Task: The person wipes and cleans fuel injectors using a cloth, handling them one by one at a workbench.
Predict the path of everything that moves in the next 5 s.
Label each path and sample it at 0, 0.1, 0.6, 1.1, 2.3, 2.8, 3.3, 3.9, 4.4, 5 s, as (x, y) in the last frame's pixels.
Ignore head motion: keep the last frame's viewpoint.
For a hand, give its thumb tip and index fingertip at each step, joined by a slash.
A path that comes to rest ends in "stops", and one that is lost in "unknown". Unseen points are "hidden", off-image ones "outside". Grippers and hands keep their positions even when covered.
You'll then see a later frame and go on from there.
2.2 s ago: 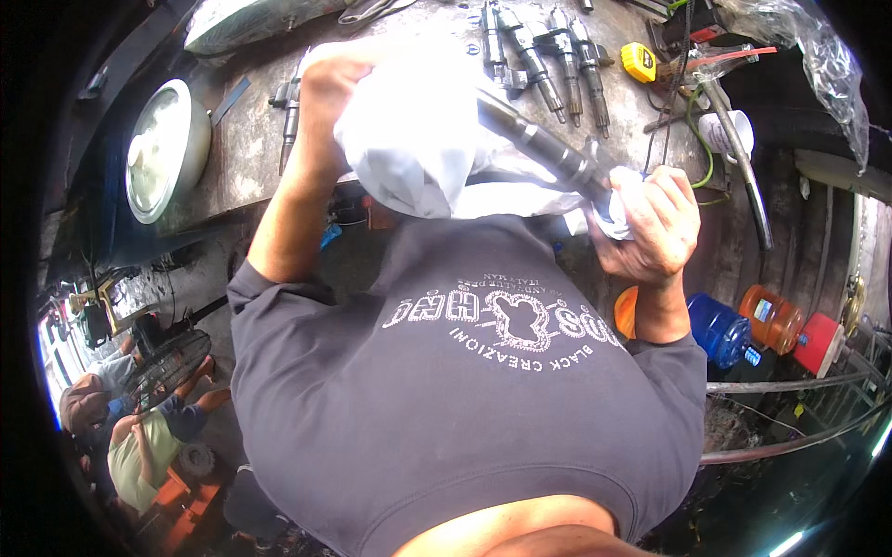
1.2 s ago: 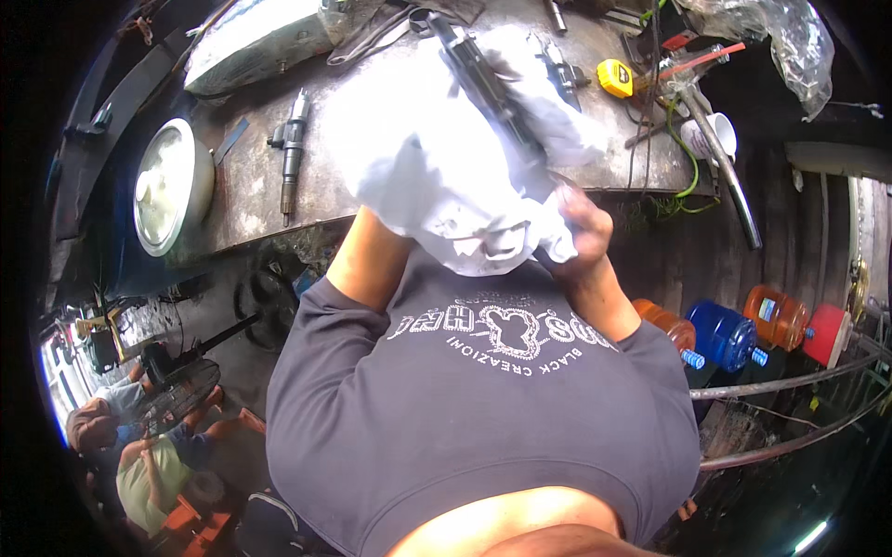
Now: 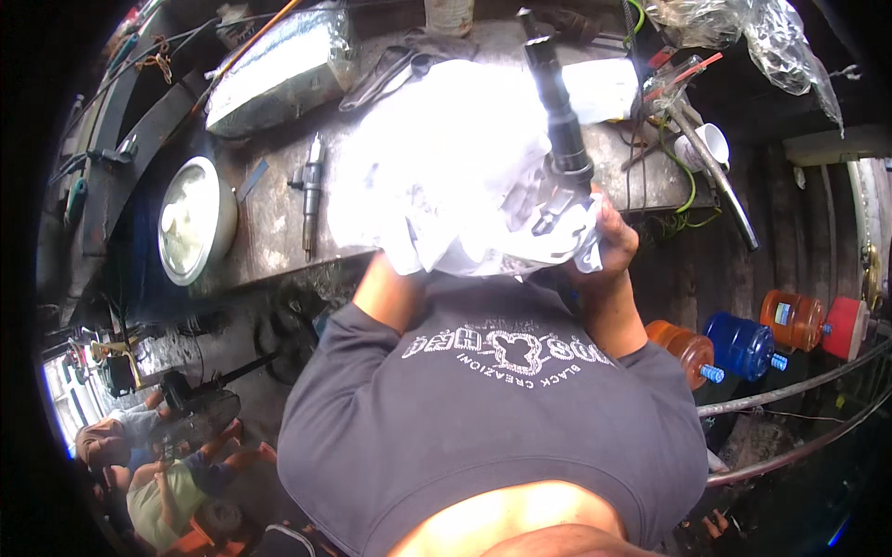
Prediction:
white cloth: (446, 174) (471, 184) (504, 195) (467, 177) (513, 235) (444, 205) (429, 179) (428, 186) (426, 202) (418, 203)
dark metal fuel injector: (562, 128) (545, 128) (515, 104) (475, 99) (468, 163) (378, 136) (392, 110) (391, 113) (405, 145) (392, 136)
left hand: (455, 166)/(459, 133) (477, 181)/(475, 145) (524, 182)/(519, 143) (509, 181)/(503, 139) (567, 221)/(548, 192) (491, 187)/(457, 150) (475, 185)/(463, 142) (469, 198)/(463, 159) (455, 198)/(447, 165) (443, 200)/(445, 177)
right hand: (607, 211)/(560, 178) (597, 208)/(552, 180) (570, 185)/(527, 163) (511, 199)/(521, 147) (567, 227)/(551, 203) (503, 177)/(503, 155) (517, 124)/(520, 116) (497, 155)/(495, 144) (481, 179)/(481, 180) (482, 173)/(481, 147)

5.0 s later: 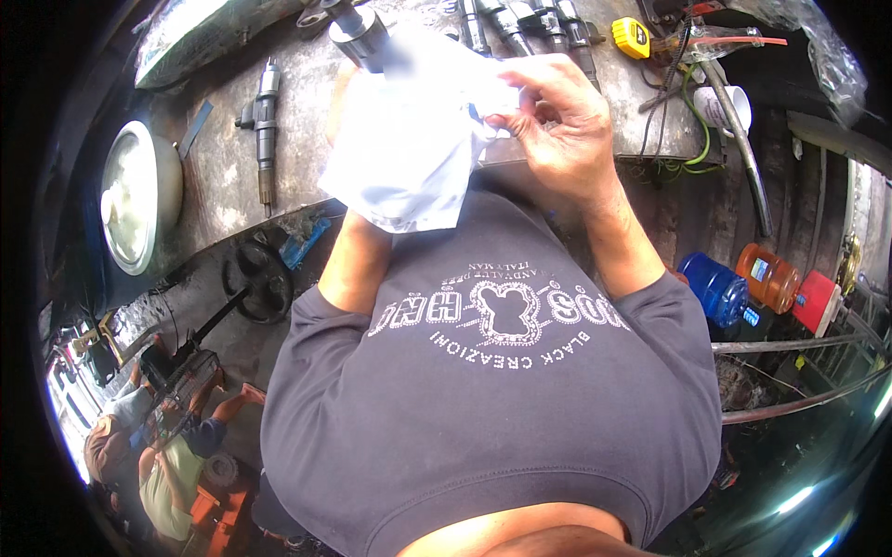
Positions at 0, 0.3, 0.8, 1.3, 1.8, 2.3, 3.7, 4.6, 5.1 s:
white cloth: (408, 142) (422, 156) (445, 132) (430, 160) (429, 156) (415, 128) (383, 121) (413, 129) (389, 121)
dark metal fuel injector: (374, 53) (393, 63) (382, 73) (374, 137) (374, 75) (361, 47) (332, 33) (419, 47) (457, 75)
left hand: (440, 136)/(446, 108) (420, 111)/(397, 82) (412, 105)/(389, 75) (326, 139)/(397, 99) (409, 128)/(385, 88) (403, 106)/(386, 70) (382, 98)/(375, 68) (404, 128)/(379, 61) (336, 104)/(338, 50)
right hand: (498, 108)/(502, 75) (498, 117)/(482, 110) (500, 127)/(496, 105) (493, 123)/(483, 110) (487, 127)/(480, 110) (476, 101)/(476, 97) (492, 93)/(480, 100) (480, 142)/(458, 118) (511, 167)/(541, 118)

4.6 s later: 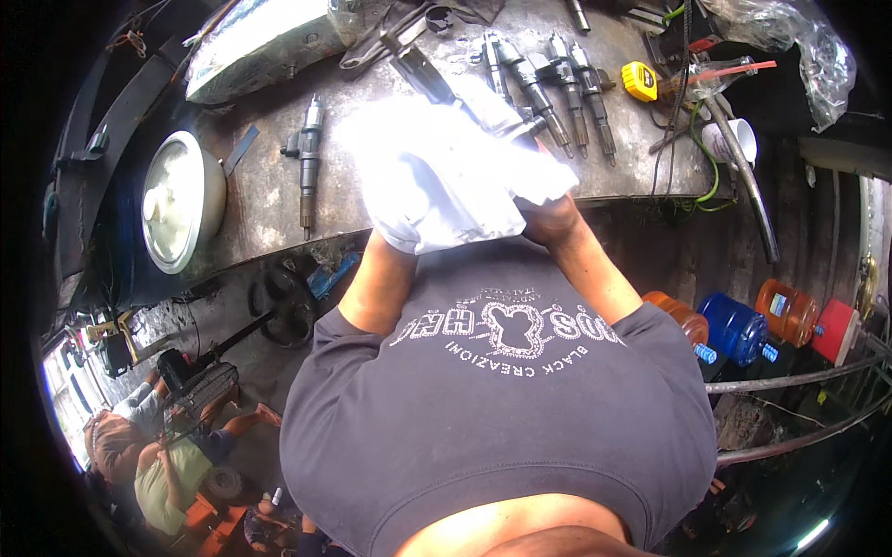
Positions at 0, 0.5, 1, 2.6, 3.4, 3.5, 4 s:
white cloth: (443, 170) (424, 161) (460, 160) (462, 142) (432, 145) (424, 146) (423, 149)
dark metal fuel injector: (449, 97) (481, 124) (498, 126) (514, 177) (480, 163) (458, 165) (450, 143)
left hand: (436, 168)/(416, 108) (379, 144)/(380, 95) (455, 161)/(450, 136) (452, 116)/(451, 94) (403, 104)/(408, 79) (376, 89)/(382, 80) (340, 89)/(378, 68)
right hand: (502, 184)/(483, 162) (527, 205)/(552, 161) (545, 192)/(557, 164) (512, 217)/(535, 182) (524, 212)/(520, 164) (511, 220)/(513, 166) (519, 221)/(520, 175)

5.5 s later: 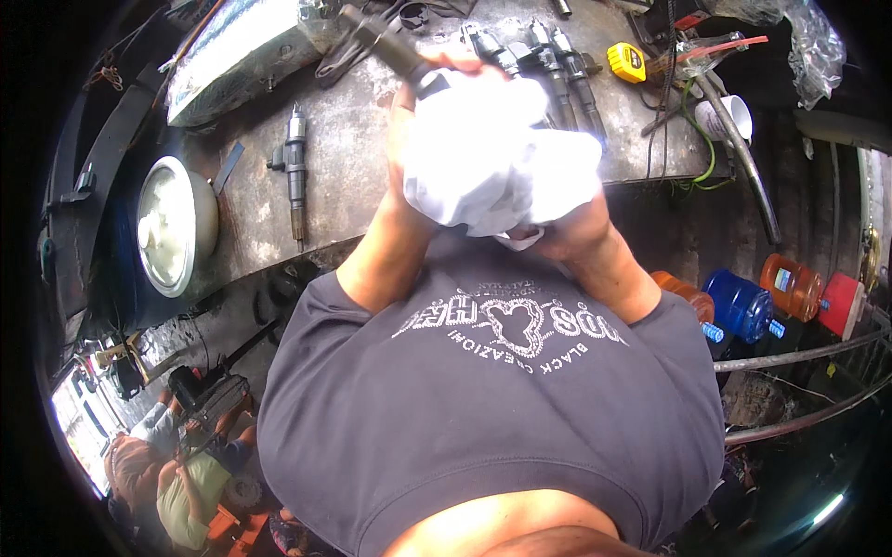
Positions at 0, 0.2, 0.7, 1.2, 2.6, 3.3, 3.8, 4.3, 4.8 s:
white cloth: (488, 160) (518, 156) (443, 168) (470, 191) (427, 292) (383, 258) (323, 265) (284, 280) (270, 295)
dark metal fuel injector: (425, 77) (465, 78) (372, 134) (513, 132) (350, 175) (332, 154) (337, 174) stops
dark metal fuel injector: (295, 171) (295, 171) (295, 171) (295, 171) (295, 171) (295, 171) (296, 176) (285, 181) (270, 189)
left hand: (471, 85)/(472, 44) (503, 125)/(507, 79) (430, 132)/(422, 113) (534, 206)/(485, 142) (425, 280)/(415, 266) (366, 226)/(353, 222) (299, 238)/(286, 230) (305, 232)/(291, 230) (289, 236)/(272, 235)
right hand: (548, 150)/(512, 142) (524, 148)/(506, 123) (516, 162)/(513, 159) (509, 133)/(504, 91) (364, 199)/(358, 196) (378, 187)/(357, 189) (334, 105)/(290, 110) (293, 120)/(277, 132) (281, 129)/(264, 141)

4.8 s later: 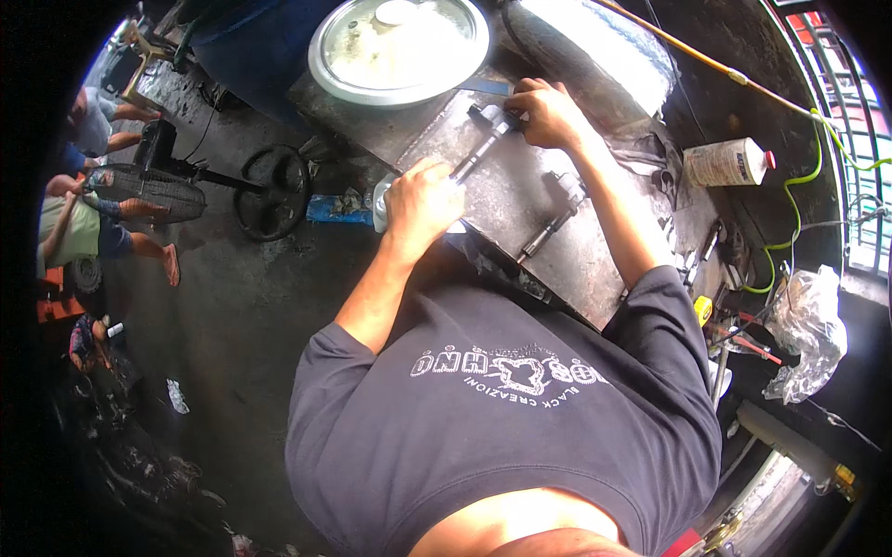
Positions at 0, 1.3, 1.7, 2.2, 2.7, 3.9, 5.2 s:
white cloth: (383, 205) (410, 239) (475, 298) (608, 339) (614, 327) (690, 268) (651, 283)
dark metal fuel injector: (559, 219) (513, 174) (530, 169) stops
left hand: (462, 193)/(449, 173) (487, 224)/(471, 222) (495, 271)/(484, 267) (586, 330)/(603, 296) (621, 303)/(627, 264) (747, 244)/(779, 229) (624, 282)/(617, 270)
right hand: (535, 124)/(512, 109) (528, 146)/(540, 146) (561, 208)/(568, 183) (615, 340)/(623, 325) (638, 358)/(648, 341) (624, 252)/(613, 235) (698, 426)/(702, 419)

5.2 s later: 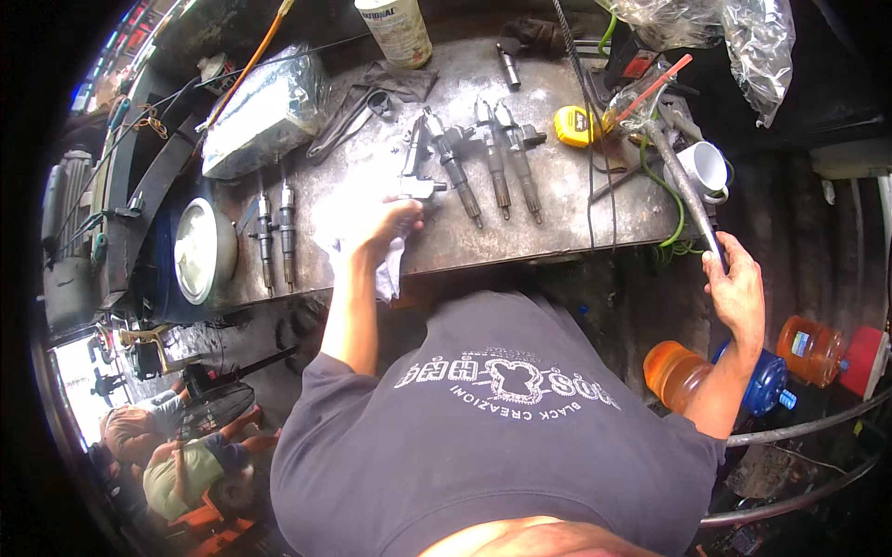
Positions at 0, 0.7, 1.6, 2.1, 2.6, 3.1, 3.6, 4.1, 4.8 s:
white cloth: (351, 223) (351, 223) (351, 223) (351, 223) (351, 223) (351, 223) (333, 176) (312, 180) (330, 195)
dark metal fuel injector: (413, 167) (462, 84) (500, 5) (498, 34) (466, 75) (340, 167) (312, 196) (367, 218) (370, 230)
left hand: (417, 212)/(411, 207) (466, 134)/(472, 110) (514, 10)/(519, 5) (508, 58)/(519, 42) (475, 123)/(481, 99) (363, 213)/(360, 181) (332, 245)/(331, 212) (286, 229)/(304, 191) (389, 228)/(392, 182)
right hand: (710, 256)/(716, 238) (697, 258)/(708, 257) (668, 271)/(682, 274) (655, 272)/(667, 273) (657, 269)/(670, 266) (449, 229)/(457, 196) (377, 164)/(378, 127) (358, 149)/(347, 143) (349, 188)/(343, 179)

